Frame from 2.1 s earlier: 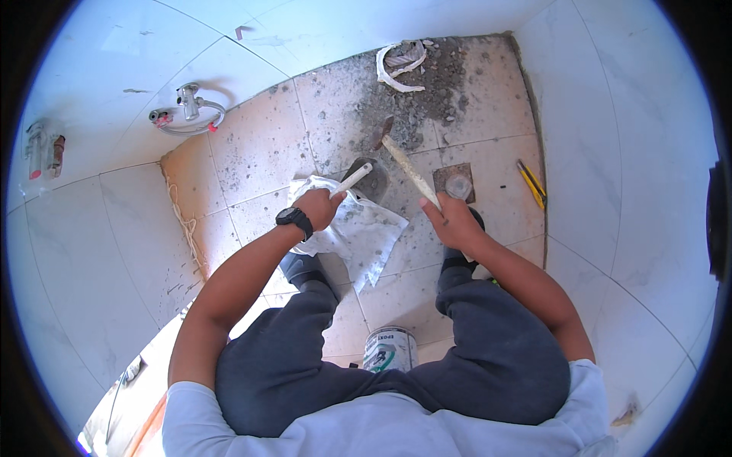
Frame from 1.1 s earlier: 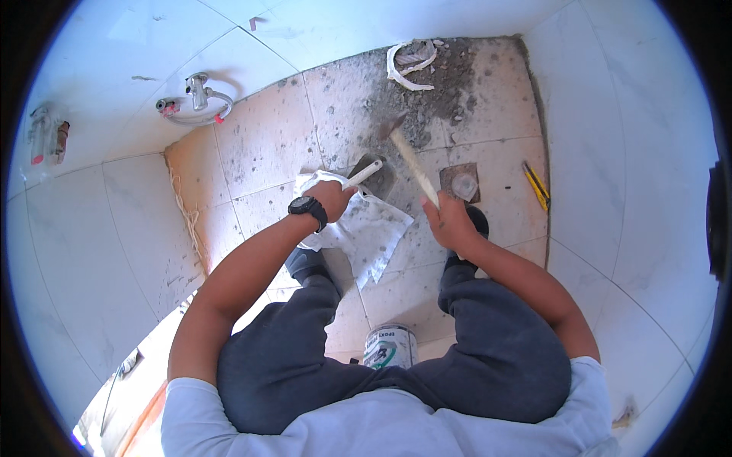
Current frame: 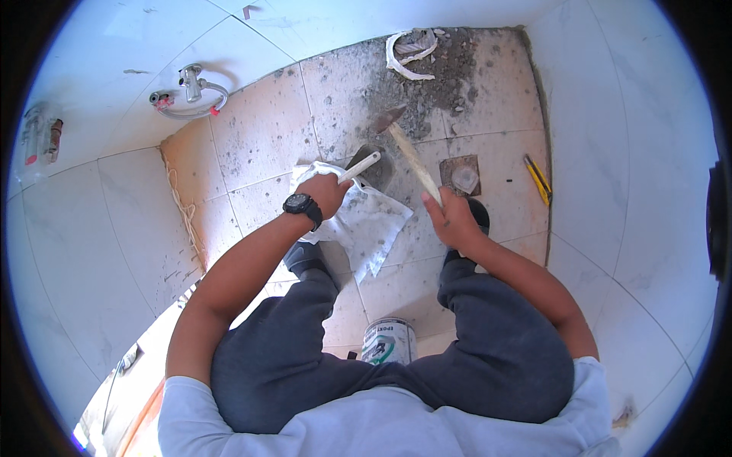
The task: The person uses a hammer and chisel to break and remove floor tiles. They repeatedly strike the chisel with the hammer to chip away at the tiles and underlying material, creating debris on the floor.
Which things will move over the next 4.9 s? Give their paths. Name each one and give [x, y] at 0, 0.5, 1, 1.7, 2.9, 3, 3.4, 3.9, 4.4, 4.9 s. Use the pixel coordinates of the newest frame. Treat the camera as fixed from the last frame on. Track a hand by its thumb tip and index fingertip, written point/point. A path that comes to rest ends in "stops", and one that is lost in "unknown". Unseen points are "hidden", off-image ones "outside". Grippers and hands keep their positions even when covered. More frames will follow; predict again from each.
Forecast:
wooden-handled hammer: [417, 167] [419, 181] [413, 173] [413, 176] [397, 170] [400, 172] [407, 175] [399, 180] [413, 167] [403, 171]
right hand: [425, 199]/[439, 211] [424, 201]/[436, 211] [420, 202]/[433, 213] [421, 202]/[436, 211] [392, 189]/[408, 201] [394, 191]/[410, 206] [396, 195]/[407, 207] [399, 197]/[417, 207] [406, 186]/[419, 203] [399, 192]/[412, 204]

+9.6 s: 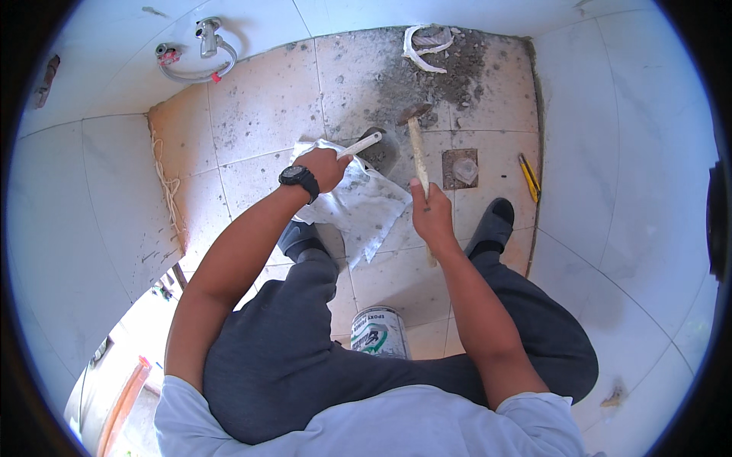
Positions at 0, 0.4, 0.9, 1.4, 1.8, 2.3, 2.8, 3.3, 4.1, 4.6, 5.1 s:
wooden-handled hammer: [420, 165] [417, 161] [403, 168] [418, 159] [418, 160] [405, 167] [419, 163] [411, 166] [408, 165] [413, 159] [409, 157]
left hand: [351, 156]/[329, 167] [352, 155]/[330, 168] [356, 153]/[333, 162] [357, 154]/[335, 161] [357, 153]/[337, 162] [356, 152]/[337, 159] [357, 153]/[338, 161] [356, 152]/[337, 160] [358, 154]/[337, 162] [336, 164]/[316, 183] [344, 166]/[324, 181]

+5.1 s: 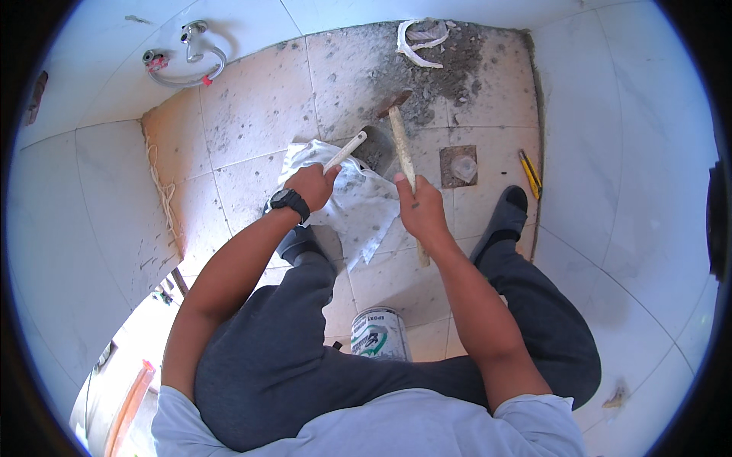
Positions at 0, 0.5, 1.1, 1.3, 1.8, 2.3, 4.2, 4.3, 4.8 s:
wooden-handled hammer: [405, 155] [386, 170] [397, 158] [399, 156] [391, 157] [402, 156] [415, 183] [415, 184] [424, 168]
left hand: [339, 166]/[319, 182] [338, 171]/[320, 185] [342, 165]/[323, 183] [344, 165]/[324, 182] [345, 162]/[323, 177] [345, 162]/[323, 179] [350, 156]/[329, 157] [350, 157]/[329, 157] [348, 155]/[322, 167]
right hand: [398, 176]/[408, 195] [388, 191]/[403, 200] [393, 182]/[405, 195] [394, 177]/[405, 193] [392, 178]/[405, 189] [394, 181]/[402, 190] [399, 200]/[399, 215] [398, 199]/[398, 215] [416, 186]/[421, 203]

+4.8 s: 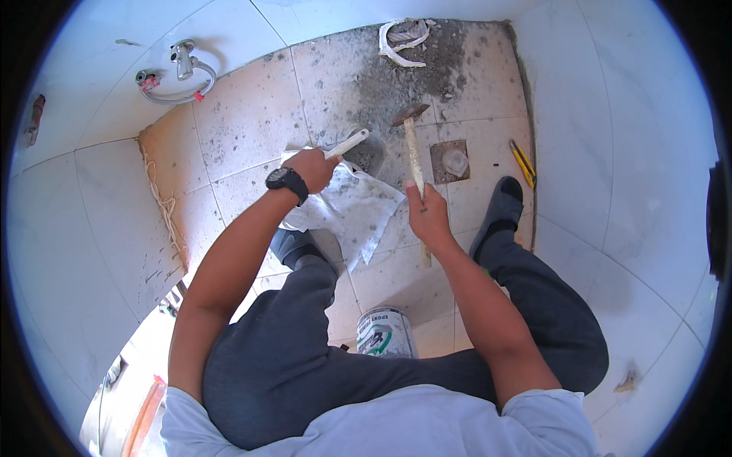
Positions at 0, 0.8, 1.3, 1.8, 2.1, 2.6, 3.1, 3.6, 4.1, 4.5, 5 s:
wooden-handled hammer: [415, 166] [411, 154] [393, 164] [405, 158] [404, 158] [406, 158] [406, 162] [403, 163] [399, 169] [406, 170] [415, 163]
left hand: [340, 159]/[316, 172] [343, 166]/[324, 178] [344, 165]/[323, 178] [341, 165]/[327, 186] [345, 170]/[332, 187] [343, 172]/[330, 192] [342, 168]/[327, 187] [344, 169]/[327, 185] [349, 163]/[330, 174] stops

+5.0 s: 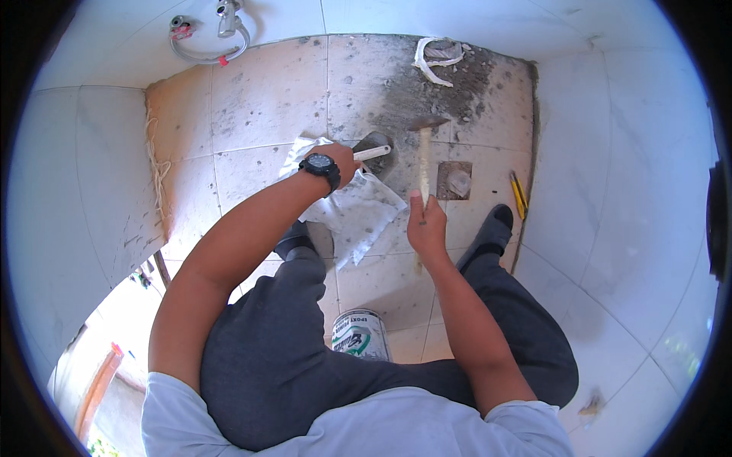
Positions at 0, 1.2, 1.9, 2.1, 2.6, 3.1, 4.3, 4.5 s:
wooden-handled hammer: [424, 176] [398, 164] [412, 166] [424, 161] [411, 166] [401, 169] [413, 170] [427, 169]
left hand: [360, 164]/[338, 168] [351, 173]/[331, 192] [356, 170]/[330, 181] [358, 161]/[333, 175] [354, 164]/[332, 174] [354, 162]/[330, 170] [358, 159]/[334, 165] [361, 160]/[336, 172]
right hand: [412, 194]/[413, 210] [400, 188]/[412, 200] [414, 187]/[428, 199] [422, 181]/[432, 197] [405, 187]/[414, 202] [399, 187]/[411, 200] [407, 190]/[415, 205] [418, 187]/[425, 203]

